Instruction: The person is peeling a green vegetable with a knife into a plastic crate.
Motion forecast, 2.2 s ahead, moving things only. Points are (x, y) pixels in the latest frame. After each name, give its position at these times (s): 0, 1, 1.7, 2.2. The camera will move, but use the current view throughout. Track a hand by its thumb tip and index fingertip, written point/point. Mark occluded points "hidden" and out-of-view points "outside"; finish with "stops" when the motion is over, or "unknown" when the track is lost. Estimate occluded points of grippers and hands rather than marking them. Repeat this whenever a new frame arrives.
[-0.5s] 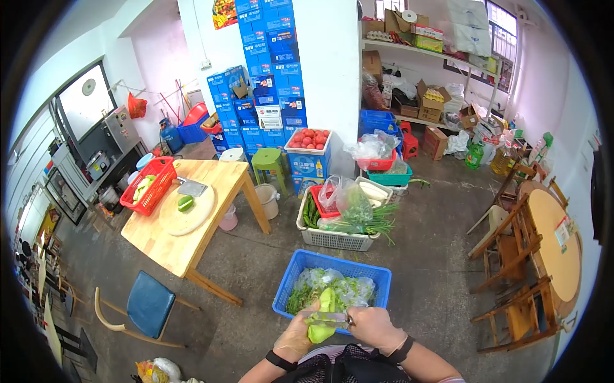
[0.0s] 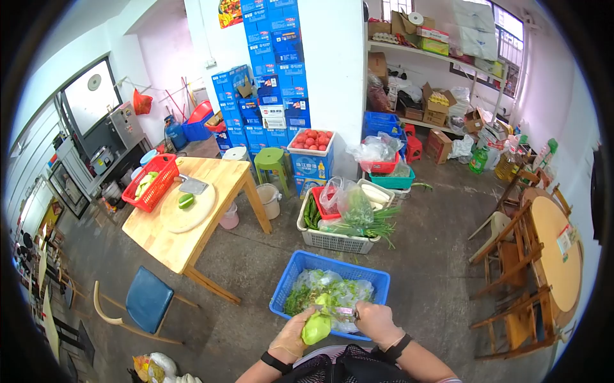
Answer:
pale green peeled vegetable: (318, 323) (326, 331) (308, 330) (303, 324)
metal peeling knife: (342, 313) (355, 303) (333, 308) (341, 307)
left hand: (312, 303)/(322, 305) (318, 316)/(330, 318) (299, 308)/(314, 313) (300, 307)/(308, 320)
right hand: (356, 314)/(360, 311) (367, 307)/(372, 304) (343, 315)/(349, 312) (346, 313)/(350, 310)

